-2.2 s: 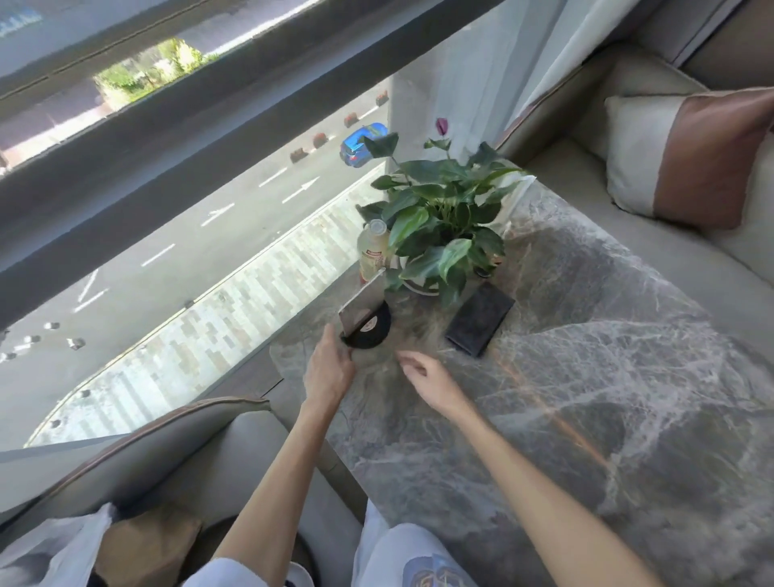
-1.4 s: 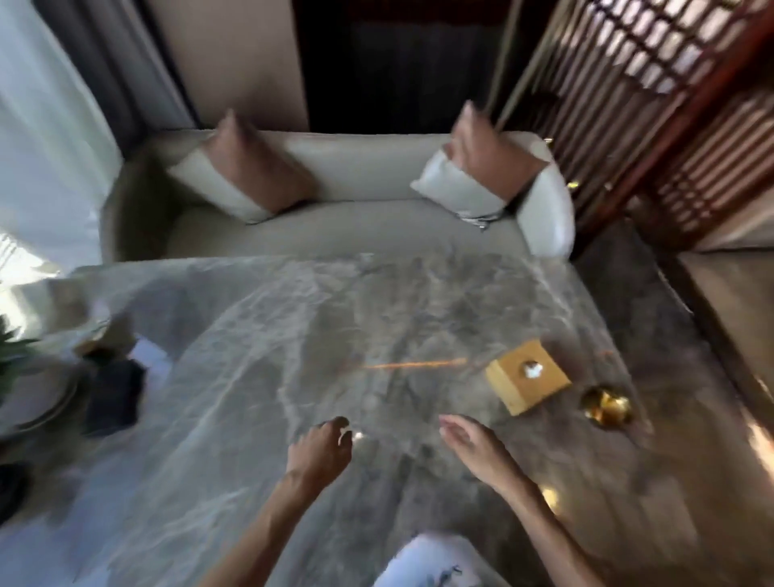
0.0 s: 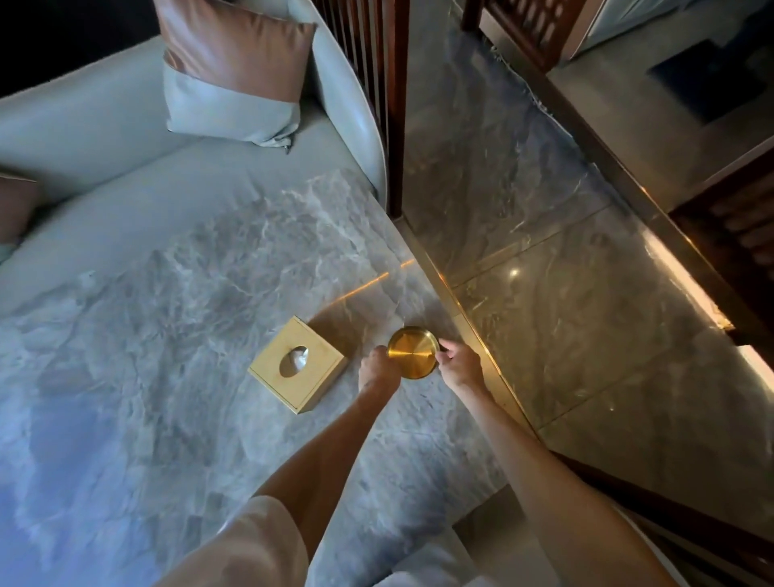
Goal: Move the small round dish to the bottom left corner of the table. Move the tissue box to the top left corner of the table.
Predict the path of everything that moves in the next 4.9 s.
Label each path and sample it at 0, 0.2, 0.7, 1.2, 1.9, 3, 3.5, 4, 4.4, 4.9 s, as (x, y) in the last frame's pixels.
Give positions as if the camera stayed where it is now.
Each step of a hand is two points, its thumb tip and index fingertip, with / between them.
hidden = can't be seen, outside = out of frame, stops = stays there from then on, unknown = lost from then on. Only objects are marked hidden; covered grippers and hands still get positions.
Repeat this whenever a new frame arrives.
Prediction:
small round gold dish: (414, 352) (414, 354) (303, 410) outside outside outside outside outside outside outside
left hand: (385, 362)/(388, 355) (384, 366)/(392, 357) (281, 412)/(286, 401) outside outside outside outside outside outside outside
right hand: (435, 355)/(438, 343) (439, 356)/(440, 343) (353, 395)/(341, 376) outside/(47, 572) outside outside outside outside outside outside

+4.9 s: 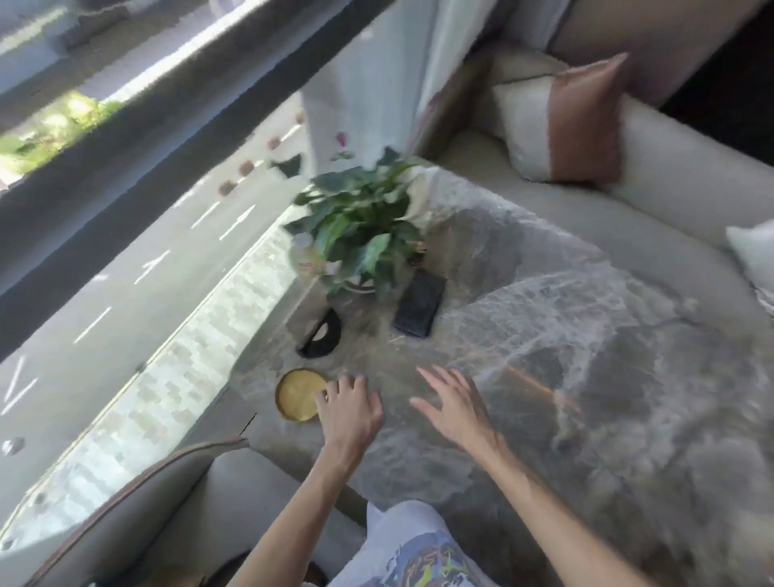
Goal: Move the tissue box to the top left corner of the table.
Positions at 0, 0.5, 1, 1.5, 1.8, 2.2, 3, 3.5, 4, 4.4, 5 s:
yellow square tissue box: outside outside outside outside outside outside (527, 414) (430, 376) (369, 357) (364, 361) (362, 361)
left hand: (375, 392)/(364, 391) (609, 477)/(591, 449) outside outside outside outside (522, 427)/(506, 391) (419, 394)/(396, 365) (362, 383)/(333, 367) (361, 387)/(329, 376) (359, 384)/(326, 371)
right hand: (413, 397)/(421, 365) (719, 551)/(725, 534) outside outside outside outside (576, 409)/(557, 412) (455, 354)/(446, 364) (376, 328)/(377, 337) (370, 331)/(370, 337) (367, 332)/(368, 338)

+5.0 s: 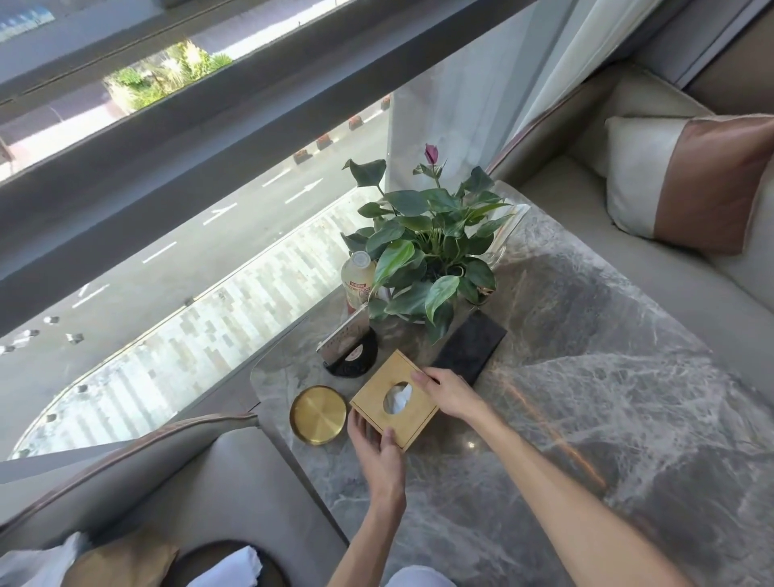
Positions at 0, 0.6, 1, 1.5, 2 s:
left hand: (387, 429)/(356, 402) (388, 429)/(355, 403) (389, 428)/(356, 403) (397, 428)/(351, 397) (405, 448)/(377, 404)
right hand: (412, 372)/(410, 375) (413, 371)/(410, 369) (412, 371)/(410, 370) (421, 373)/(430, 340) (419, 429)/(420, 387)

